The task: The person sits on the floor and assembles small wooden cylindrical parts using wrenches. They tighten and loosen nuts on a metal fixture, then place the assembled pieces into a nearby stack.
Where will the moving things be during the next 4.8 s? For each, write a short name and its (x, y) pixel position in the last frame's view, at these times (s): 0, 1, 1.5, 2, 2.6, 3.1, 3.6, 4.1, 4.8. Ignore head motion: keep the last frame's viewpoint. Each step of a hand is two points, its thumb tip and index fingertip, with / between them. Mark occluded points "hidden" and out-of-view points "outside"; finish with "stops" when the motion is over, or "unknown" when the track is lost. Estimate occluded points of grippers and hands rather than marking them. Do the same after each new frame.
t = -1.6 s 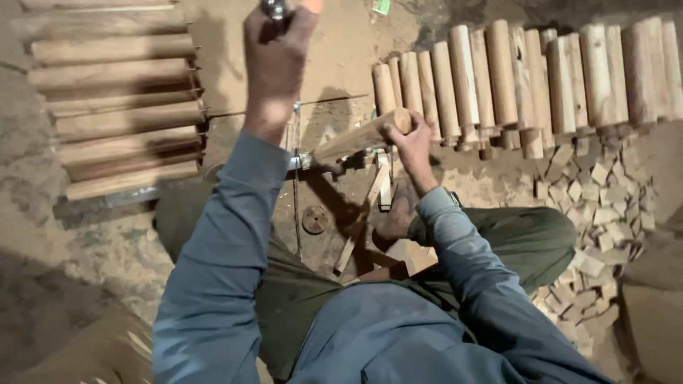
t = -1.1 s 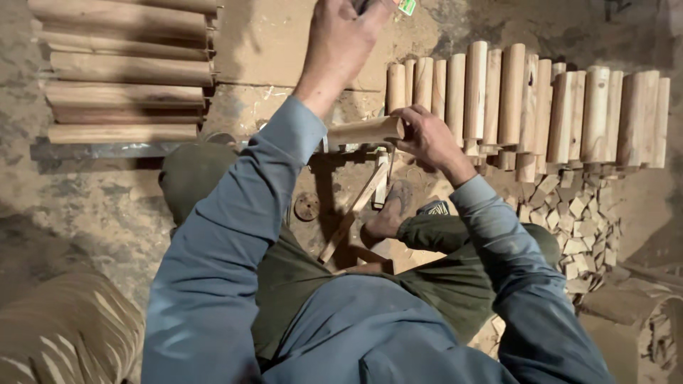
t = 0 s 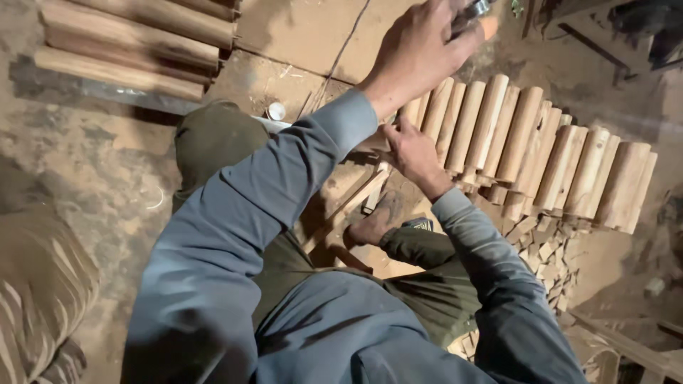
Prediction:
bunch of steel wrenches: (470, 13) (416, 113) (408, 122) (413, 122) (410, 120) (406, 127) (402, 128) (415, 121) (399, 186)
left hand: (486, 24)/(461, 23) (406, 121)/(404, 110) (407, 116)/(401, 115) (416, 117)/(408, 115) (416, 122)/(402, 118) (414, 124)/(400, 119) (404, 129)/(402, 123) (419, 119)/(416, 114) (417, 179)/(409, 180)
right hand: (373, 160)/(375, 131) (409, 157)/(418, 152) (392, 172)/(402, 170) (409, 118)/(417, 99) (384, 183)/(388, 173) (420, 144)/(422, 146) (410, 94)/(423, 88) (432, 136)/(432, 137) (471, 229)/(469, 227)

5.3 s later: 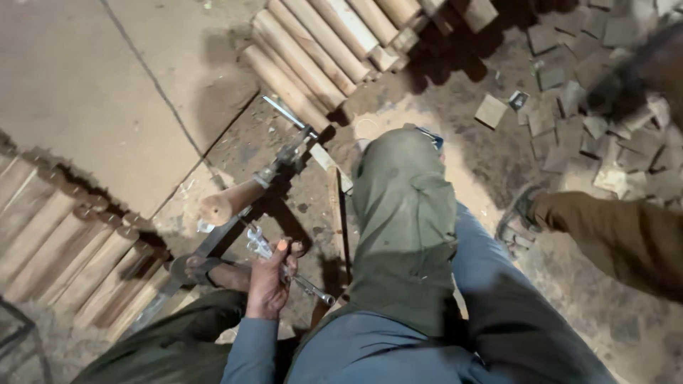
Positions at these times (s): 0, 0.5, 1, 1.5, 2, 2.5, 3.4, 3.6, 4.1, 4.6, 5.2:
bunch of steel wrenches: (283, 267) (271, 271) (254, 282) (263, 285) (256, 291) (249, 290) (258, 254) (244, 252) (239, 255) (261, 268) (260, 269)
small metal bolt with nuts: hidden hidden (373, 126) (255, 262) (254, 273) (264, 264) (251, 271) stops
left hand: (282, 243)/(288, 242) (265, 253)/(276, 244) (241, 258)/(248, 254) (250, 263)/(260, 262) (245, 265)/(255, 270) (257, 270)/(253, 266) (244, 243)/(255, 240) (246, 239)/(260, 242) (240, 247)/(252, 245) (251, 255)/(250, 244) (253, 255)/(245, 241)
right hand: (430, 143)/(431, 135) (435, 99)/(435, 88) (374, 133)/(371, 112) (259, 262)/(251, 250) (258, 276)/(257, 269) (261, 262)/(281, 258) (255, 309)/(250, 298) (259, 327)/(256, 318) (260, 314)/(260, 305) (261, 274)/(254, 272) (261, 285)/(248, 287)

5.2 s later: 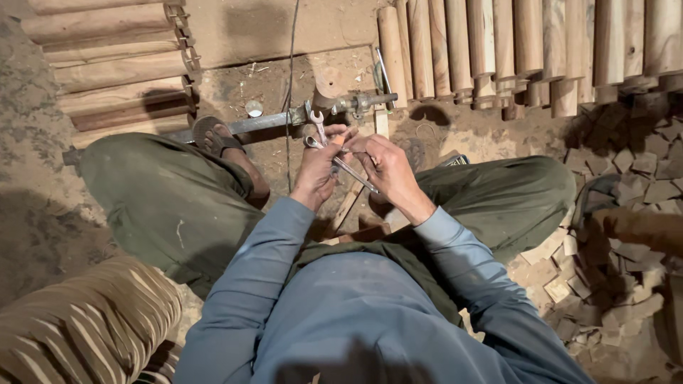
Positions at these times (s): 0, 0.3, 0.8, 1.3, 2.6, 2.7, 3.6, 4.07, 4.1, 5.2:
small metal bolt with nuts: (347, 149) (352, 149) (354, 149) (351, 147) (341, 157) (342, 156) (355, 148) (362, 147) stops
left hand: (341, 143)/(343, 128) (339, 143)/(341, 127) (343, 135)/(340, 125) (343, 137)/(340, 129) (331, 135)/(335, 128) (330, 135)/(333, 127) (336, 132)/(339, 110) (353, 143)/(350, 124) (355, 144)/(354, 126) (360, 157)/(351, 149)
right hand: (360, 159)/(354, 151) (362, 155)/(357, 149) (361, 152)/(361, 147) (361, 148)/(363, 148) (347, 164)/(348, 169) (334, 189)/(335, 185) (362, 153)/(358, 157) (369, 145)/(364, 158) (368, 146)/(364, 159) (364, 152)/(363, 163)

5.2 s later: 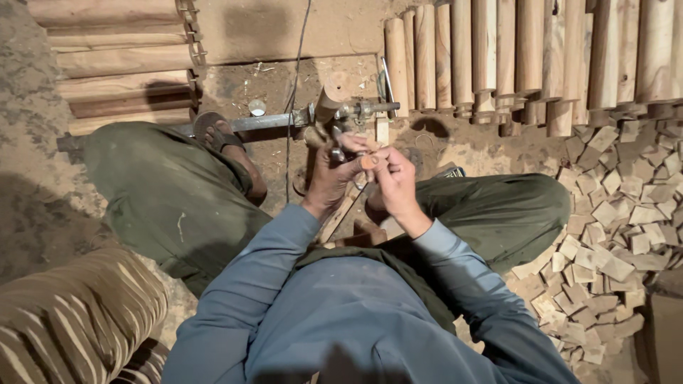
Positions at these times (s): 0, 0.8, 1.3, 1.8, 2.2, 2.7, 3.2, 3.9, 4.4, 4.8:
bunch of steel wrenches: (338, 151) (349, 151) (367, 164) (364, 161) (357, 157) (361, 161) (361, 163) (345, 150) (343, 158) (341, 158)
left hand: (368, 161)/(360, 152) (370, 161)/(362, 146) (365, 158)/(363, 150) (370, 158)/(362, 154) (366, 159)/(363, 141) (369, 162)/(355, 160) (364, 162)/(356, 162) (356, 148)/(352, 167) (367, 157)/(365, 138) (366, 154)/(364, 141)
right hand: (371, 157)/(369, 167) (384, 147)/(377, 157) (381, 162)/(375, 167) (381, 159)/(378, 159) (374, 162)/(372, 160) (367, 171)/(368, 166) (367, 173)/(364, 168) (372, 171)/(370, 163) (378, 152)/(379, 141) (378, 154)/(370, 154)

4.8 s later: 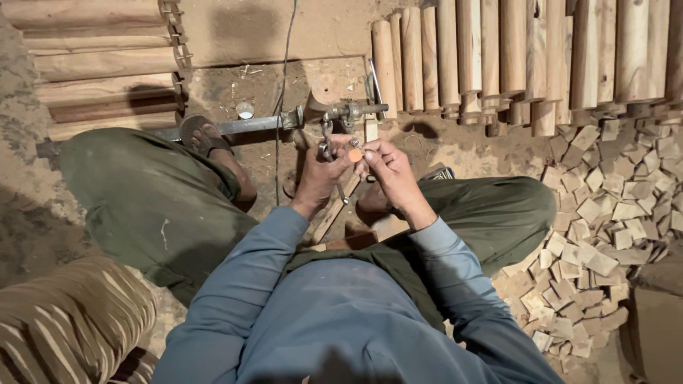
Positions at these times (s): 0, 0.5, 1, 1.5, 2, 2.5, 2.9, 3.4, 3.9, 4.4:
bunch of steel wrenches: (331, 158) (331, 157) (327, 157) (332, 174) (327, 181) (127, 124) (140, 146) (262, 230) (262, 215) (262, 224)
small metal bolt with nuts: (357, 146) (359, 147) (356, 148) (361, 156) (356, 156) (286, 152) (246, 106) (247, 110) (250, 104) (259, 104)
left hand: (356, 154)/(354, 141) (355, 156)/(353, 142) (349, 149)/(346, 144) (346, 154)/(340, 152) (341, 157)/(339, 156) (106, 99)/(118, 92) (153, 143)/(178, 143) (247, 243)/(294, 224) (252, 229)/(289, 204) (276, 215)/(299, 221)
right hand: (368, 153)/(360, 154) (361, 156)/(364, 151) (357, 157)/(362, 144) (358, 161)/(370, 159) (357, 164)/(363, 153) (288, 159)/(283, 154) (253, 109)/(250, 105) (254, 117)/(252, 112) (256, 113)/(251, 106) (264, 103)/(264, 99)

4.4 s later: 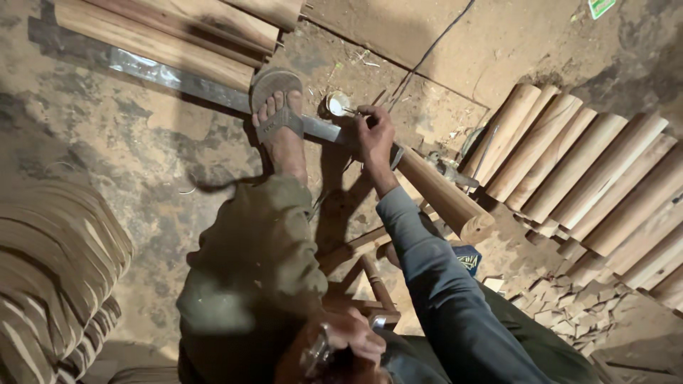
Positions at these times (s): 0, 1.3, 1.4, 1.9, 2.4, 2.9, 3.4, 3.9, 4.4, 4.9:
bunch of steel wrenches: (329, 343) (325, 302) (337, 296) (417, 242) (455, 212) (430, 198) (444, 191) (453, 183) (445, 182) (446, 180)
flat wooden stick: (366, 239) (366, 239) (366, 239) (366, 239) (366, 239) (366, 239) (374, 240) (474, 300) (472, 265) (517, 295)
small metal bolt with nuts: (352, 112) (392, 196) (447, 218) (490, 226) (485, 229) (443, 194) (455, 191) (465, 189) (462, 188) (459, 187)
left hand: (360, 364)/(368, 356) (332, 305)/(345, 299) (359, 290)/(361, 277) (451, 257)/(448, 241) (471, 238)/(472, 216) (449, 207)/(448, 194) (457, 201)/(460, 196) (466, 204)/(468, 192) (464, 200)/(461, 193) (458, 196)/(461, 193)
right hand: (359, 115)/(361, 109) (422, 205)/(416, 193) (473, 230)/(472, 218) (507, 244)/(516, 239) (495, 249)/(506, 242) (488, 216)/(495, 213) (404, 222)/(407, 218) (506, 356)/(513, 346) (426, 342)/(463, 316) (454, 351)/(508, 339)

